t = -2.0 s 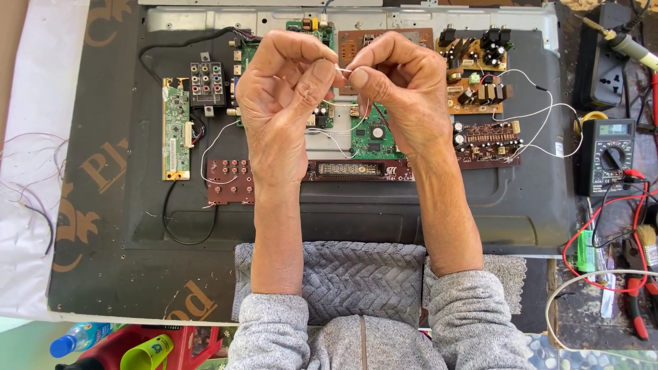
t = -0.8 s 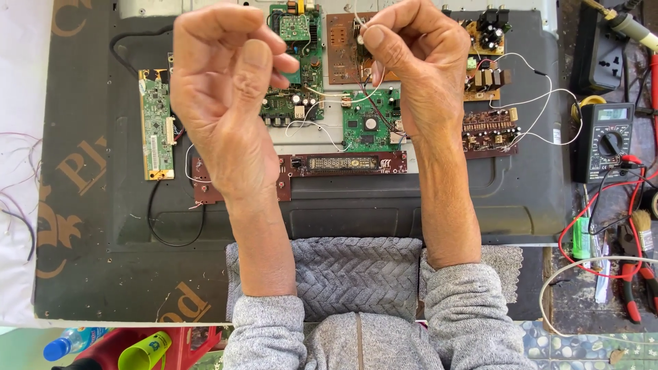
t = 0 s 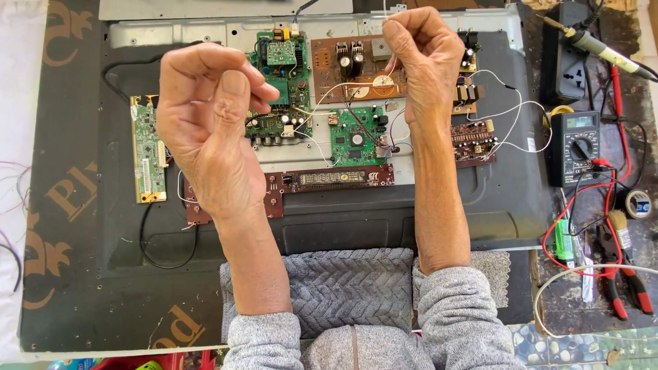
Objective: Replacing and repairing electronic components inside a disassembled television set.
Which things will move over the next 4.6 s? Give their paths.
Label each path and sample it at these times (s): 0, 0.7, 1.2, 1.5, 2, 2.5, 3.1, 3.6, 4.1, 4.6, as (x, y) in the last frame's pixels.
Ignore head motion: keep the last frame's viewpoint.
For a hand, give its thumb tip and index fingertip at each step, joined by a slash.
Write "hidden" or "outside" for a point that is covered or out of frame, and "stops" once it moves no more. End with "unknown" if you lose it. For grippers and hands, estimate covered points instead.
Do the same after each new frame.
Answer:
brown circuit board with capacitors: (360, 68) (360, 68) (360, 68) (357, 68) (357, 69) (376, 52) (390, 68) (396, 68) (402, 67) (401, 68)
thin white wire: (391, 68) (383, 73) (367, 87) (365, 91) (361, 94) (371, 83) (382, 74) (382, 83) (382, 87) (383, 89)
left hand: (243, 79)/(229, 61) (234, 75)/(222, 61) (255, 71)/(248, 50) (251, 66)/(247, 47) (262, 63)/(258, 49) (322, 60)/(316, 34) (322, 68)/(323, 40) (323, 74)/(325, 43) (321, 79)/(326, 50) (325, 79)/(329, 49)
right hand: (387, 31)/(392, 26) (371, 35)/(379, 32) (360, 54)/(363, 56) (358, 57)/(359, 55) (360, 54)/(358, 52) (375, 35)/(380, 29) (372, 34)/(377, 30) (374, 35)/(379, 40) (377, 41)/(381, 50) (376, 44)/(381, 51)

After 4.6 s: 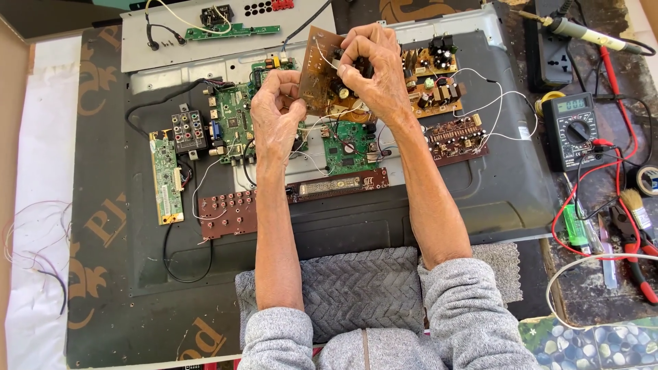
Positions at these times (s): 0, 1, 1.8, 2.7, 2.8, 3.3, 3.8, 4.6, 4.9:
brown circuit board with capacitors: (339, 78) (334, 79) (334, 82) (330, 92) (327, 94) (328, 98) (322, 102) stops
thin white wire: (356, 106) (355, 108) (358, 110) (343, 106) (341, 108) (339, 111) stops
left hand: (306, 105)/(304, 80) (306, 107)/(306, 83) (303, 110)/(306, 88) (308, 102)/(304, 77) (311, 99)/(304, 68) (309, 93)/(296, 58) (312, 93)/(301, 65) (305, 89)/(302, 79) (305, 90)/(303, 79)
right hand: (342, 70)/(348, 75) (342, 72)/(347, 75) (343, 68)/(348, 73) (322, 72)/(329, 73) (319, 75)/(327, 75) (316, 81)/(321, 80) (312, 74)/(319, 75) (311, 74)/(308, 73) (309, 75)/(307, 75)

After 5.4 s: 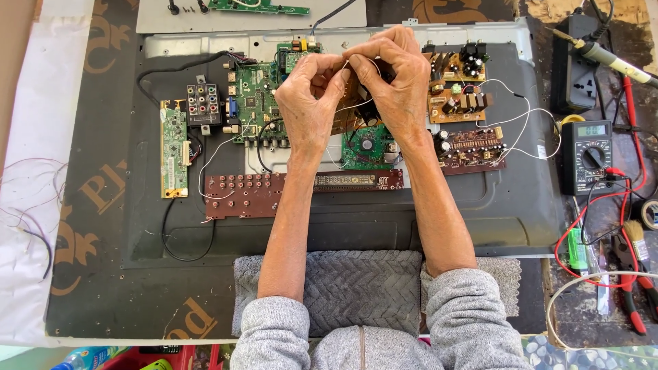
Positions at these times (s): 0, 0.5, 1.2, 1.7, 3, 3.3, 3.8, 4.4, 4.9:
thin white wire: (369, 101) (370, 101) (367, 107) (368, 108) (371, 106) (372, 113) (371, 119) stops
left hand: (347, 74)/(344, 64) (347, 78)/(345, 68) (342, 82)/(342, 68) (343, 79)/(344, 66) (341, 85)/(343, 67) (342, 86)/(344, 67) stops

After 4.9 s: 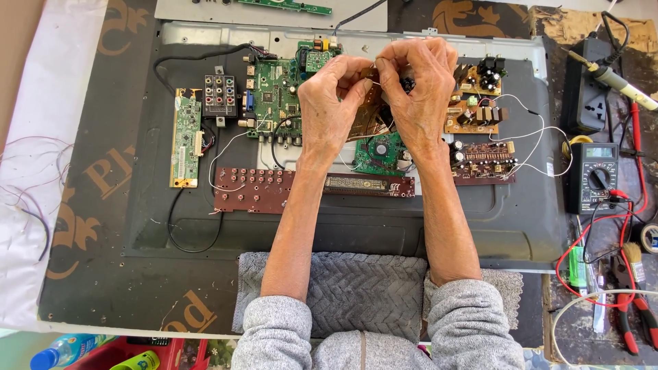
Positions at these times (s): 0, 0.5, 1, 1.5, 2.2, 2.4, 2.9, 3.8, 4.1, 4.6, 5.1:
thin white wire: (391, 124) (393, 118) (392, 108) (392, 102) (391, 107) (393, 103) (388, 109) stops
right hand: (379, 65)/(380, 63) (382, 65)/(384, 64) (376, 62)/(381, 66) (380, 58)/(383, 58) (381, 69)/(378, 55) (379, 61)/(382, 63) (382, 67)/(378, 65) (372, 71)/(373, 67) (374, 72)/(376, 65) (369, 72)/(383, 51) (373, 79)/(376, 65)

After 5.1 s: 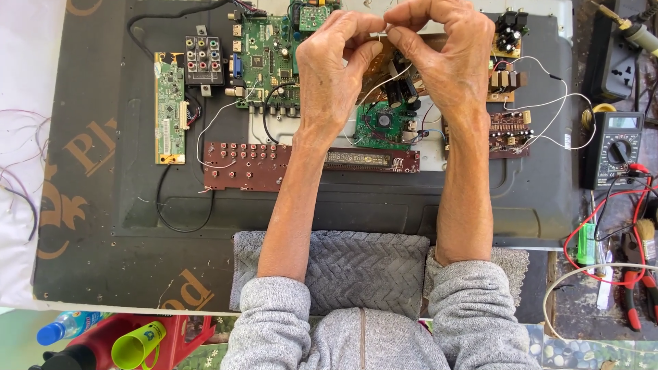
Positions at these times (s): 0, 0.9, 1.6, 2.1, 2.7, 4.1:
thin white wire: (401, 73) (394, 71) (391, 68) (395, 79) (393, 87) (392, 109)
left hand: (382, 46)/(385, 27) (381, 47)/(387, 30) (379, 39)/(383, 29) (379, 38)/(382, 34) (372, 37)/(375, 33) (361, 38)/(362, 35)
right hand: (387, 34)/(393, 16) (377, 31)/(385, 26) (387, 15)/(390, 17) (382, 34)/(390, 26) (395, 35)/(397, 32) (372, 65)/(380, 65)

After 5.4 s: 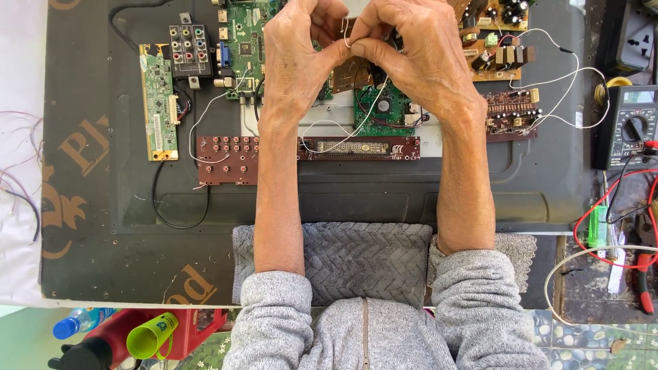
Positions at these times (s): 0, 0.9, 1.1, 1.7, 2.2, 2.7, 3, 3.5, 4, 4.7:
brown circuit board with capacitors: (375, 57) (373, 56) (371, 56) (369, 59) (368, 60) (369, 61) (369, 60) (369, 59) (374, 53) (406, 41)
thin white wire: (377, 99) (295, 77) (294, 76) (297, 78) (292, 73) (303, 72) (297, 70) (299, 50) (319, 44) (316, 58)
left hand: (362, 46)/(346, 8) (350, 23)/(349, 12) (352, 24)/(347, 14) (348, 28)/(346, 22) (346, 24)/(343, 19) (350, 20)/(341, 17) (345, 14)/(340, 21) (346, 20)/outside (356, 17)/(348, 3) outside
right hand: (351, 46)/(356, 40) (352, 30)/(348, 2) (354, 22)/(352, 8) (358, 21)/(361, 19) (358, 28)/(361, 27) (354, 31)/(357, 27) (354, 27)/(355, 26) (352, 25)/(355, 24) (358, 13)/(360, 17) outside/(372, 4)

